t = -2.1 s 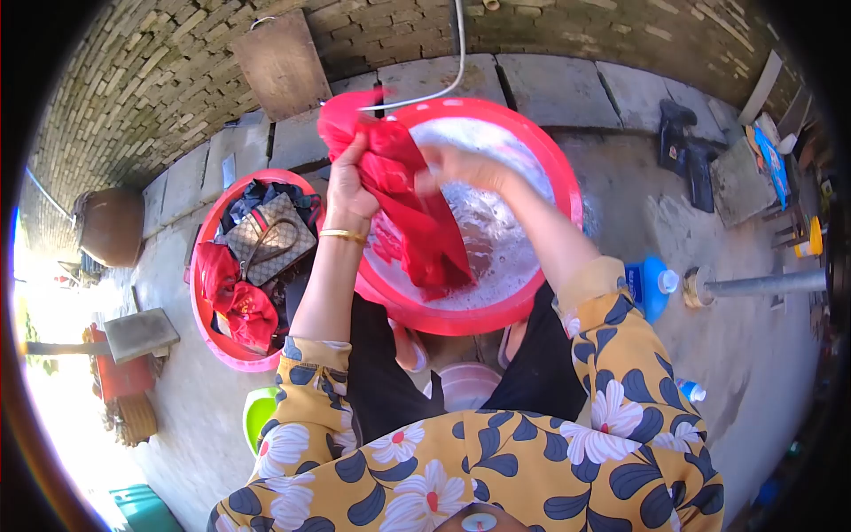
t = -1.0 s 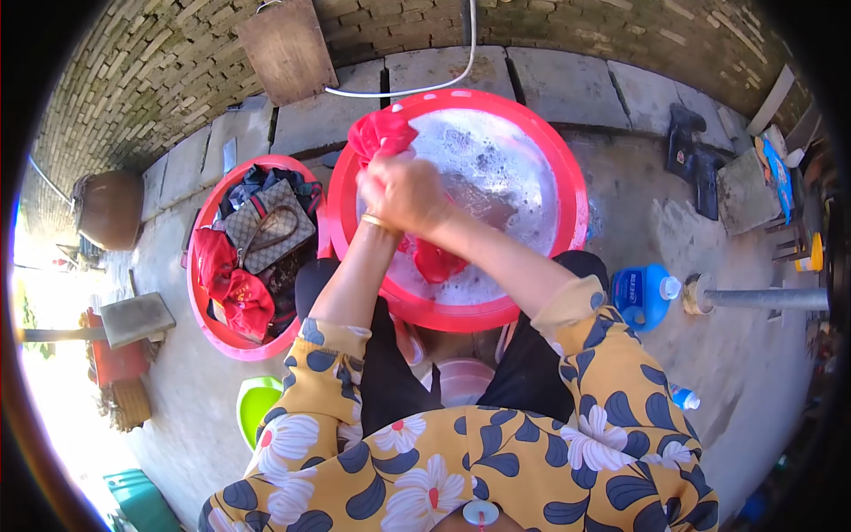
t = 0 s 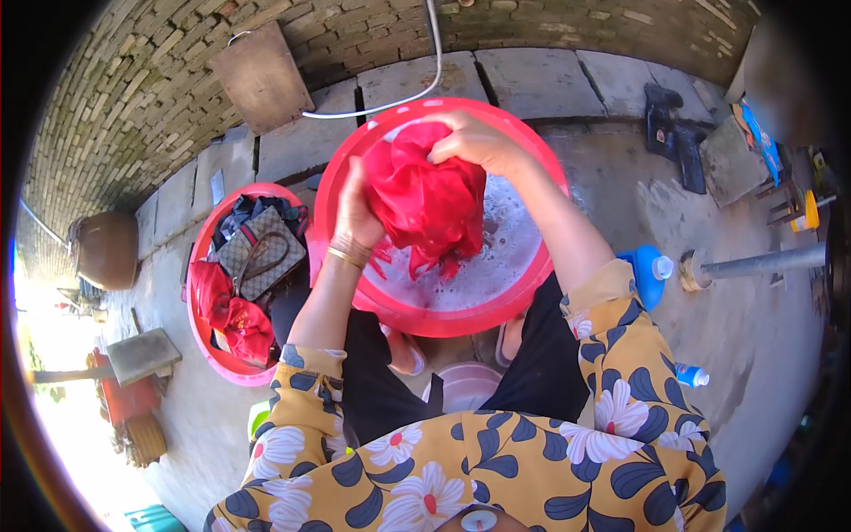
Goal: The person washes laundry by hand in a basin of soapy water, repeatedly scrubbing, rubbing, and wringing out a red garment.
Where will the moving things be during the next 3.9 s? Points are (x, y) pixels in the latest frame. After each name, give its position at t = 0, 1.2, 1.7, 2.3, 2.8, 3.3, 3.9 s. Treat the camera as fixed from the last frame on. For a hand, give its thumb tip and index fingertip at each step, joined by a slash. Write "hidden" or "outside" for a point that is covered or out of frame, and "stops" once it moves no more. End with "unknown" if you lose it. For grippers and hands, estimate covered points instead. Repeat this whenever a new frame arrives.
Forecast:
red garment with white lettering: (425, 197) (460, 192) (436, 192) (378, 198) (402, 250) (419, 228) (408, 199)
left hand: (360, 162)/(393, 154) (411, 159)/(416, 159) (390, 144)/(403, 142) (291, 147)/(320, 135) (368, 154)/(387, 166) (377, 156)/(396, 155) (375, 154)/(384, 146)
right hand: (437, 159)/(415, 139) (560, 252)/(562, 254) (507, 142)/(496, 135) (434, 177)/(420, 168) (359, 186)/(377, 190) (379, 152)/(397, 165) (416, 126)/(420, 124)

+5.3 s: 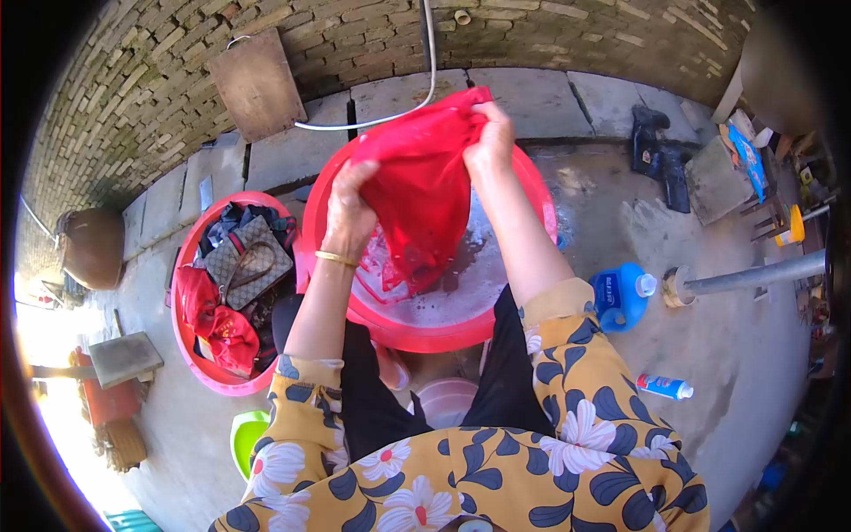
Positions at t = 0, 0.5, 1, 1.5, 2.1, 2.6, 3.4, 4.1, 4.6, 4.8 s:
red garment with white lettering: (419, 186) (414, 251) (409, 199) (352, 203) (383, 240) (412, 245) (417, 199) (395, 232) (408, 262) (420, 247)
left hand: (381, 167)/(387, 155) (376, 183)/(398, 170) (421, 197)/(407, 162) (279, 154)/(290, 149) (355, 179)/(375, 177) (380, 182)/(398, 176) (404, 217)/(395, 186) (342, 155)/(359, 154) (402, 212)/(396, 186) (397, 207)/(400, 202)
right hand: (473, 106)/(472, 99) (383, 158)/(385, 156) (429, 97)/(415, 115) (406, 201)/(402, 191) (349, 208)/(360, 205) (378, 180)/(386, 184) (427, 100)/(417, 98) (412, 190)/(418, 199) (378, 194)/(379, 196) (403, 194)/(398, 190)

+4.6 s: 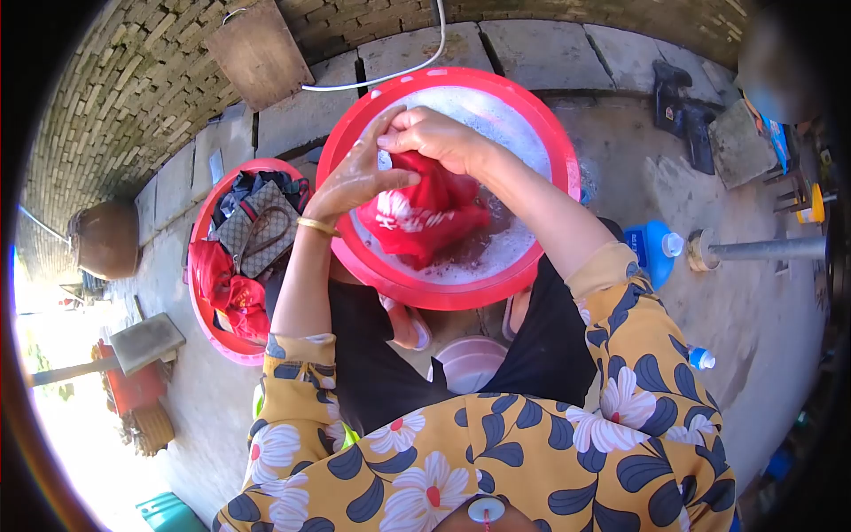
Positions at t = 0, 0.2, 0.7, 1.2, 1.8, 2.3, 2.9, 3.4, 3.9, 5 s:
red garment with white lettering: (423, 213) (435, 196) (405, 172) (428, 225) hidden hidden (485, 186) (419, 178) (466, 117) (439, 151)
left hand: (414, 160)/(406, 132) (408, 154)/(411, 150) (282, 139)/(306, 123) unknown
right hand: (386, 141)/(388, 144) (413, 139)/(408, 136) (485, 105)/(484, 103) (381, 198)/(359, 190) (593, 190)/(592, 188) (573, 197)/(576, 199) (471, 175)/(476, 170) (413, 103)/(408, 69) (508, 52)/(505, 38) (432, 75)/(446, 75)

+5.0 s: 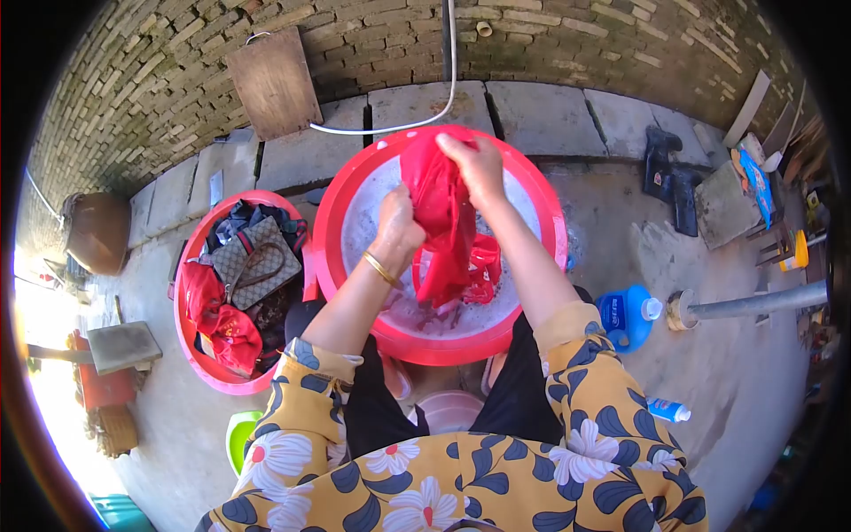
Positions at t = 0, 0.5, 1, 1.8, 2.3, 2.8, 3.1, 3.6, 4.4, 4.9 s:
red garment with white lettering: (443, 219) (448, 247) (451, 255) (436, 240) (459, 247) (432, 243) (464, 214) (469, 235) (440, 241) (385, 204)
left hand: (415, 180)/(430, 174) (395, 193)/(426, 177) (405, 175)/(424, 175) (399, 156)/(412, 151) (412, 176)/(423, 175) (394, 149)/(404, 167) (464, 237)/(457, 214) (403, 169)/(423, 171) (459, 212)/(445, 184) (284, 144)/(306, 132)
right hand: (445, 146)/(458, 146) (383, 206)/(399, 206) (410, 168)/(421, 170) (430, 165)/(433, 154) (383, 185)/(396, 198) (413, 209)/(424, 203) (485, 123)/(472, 112) (404, 173)/(419, 179) (399, 151)/(392, 141) (469, 139)/(465, 143)

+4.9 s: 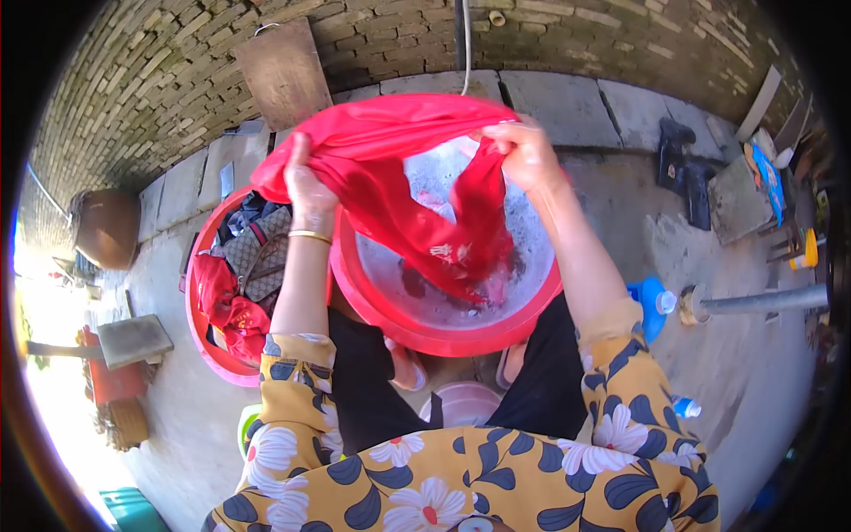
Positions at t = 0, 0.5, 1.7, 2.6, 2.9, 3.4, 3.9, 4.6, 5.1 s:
red garment with white lettering: (406, 193) (455, 230) (441, 205) (426, 180) (432, 196) (435, 188) (451, 208) (447, 221) (454, 157)
left hand: (299, 132)/(322, 120) (428, 159)/(448, 153) (470, 269)/(467, 264) (438, 205)/(450, 202) (412, 191)/(412, 195) (427, 203)/(438, 205) (395, 178)/(381, 174) (440, 262)/(438, 261) (365, 75)/(374, 69)
right hand: (492, 127)/(488, 132) (435, 131)/(452, 136) (509, 235)/(499, 220) (437, 201)/(442, 202) (515, 204)/(525, 203) (417, 218)/(423, 219) (520, 186)/(531, 181) (515, 252)/(518, 252) (525, 31)/(509, 30)

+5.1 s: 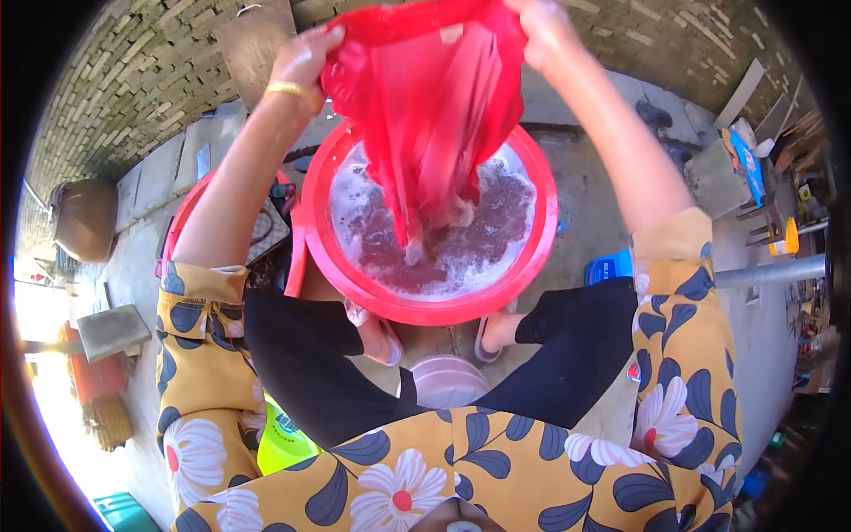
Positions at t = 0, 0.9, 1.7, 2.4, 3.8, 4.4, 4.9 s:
red garment with white lettering: (425, 106) (426, 223) (309, 70) (401, 177) (437, 171) (476, 156) (426, 202)
left hand: (344, 32)/(354, 29) (390, 176)/(384, 149) (427, 130)/(404, 104) (423, 118)/(425, 114) (392, 172)/(409, 157) (459, 147)/(465, 135) (438, 220)/(418, 206)
right hand: outside (443, 263)/(453, 263) unknown

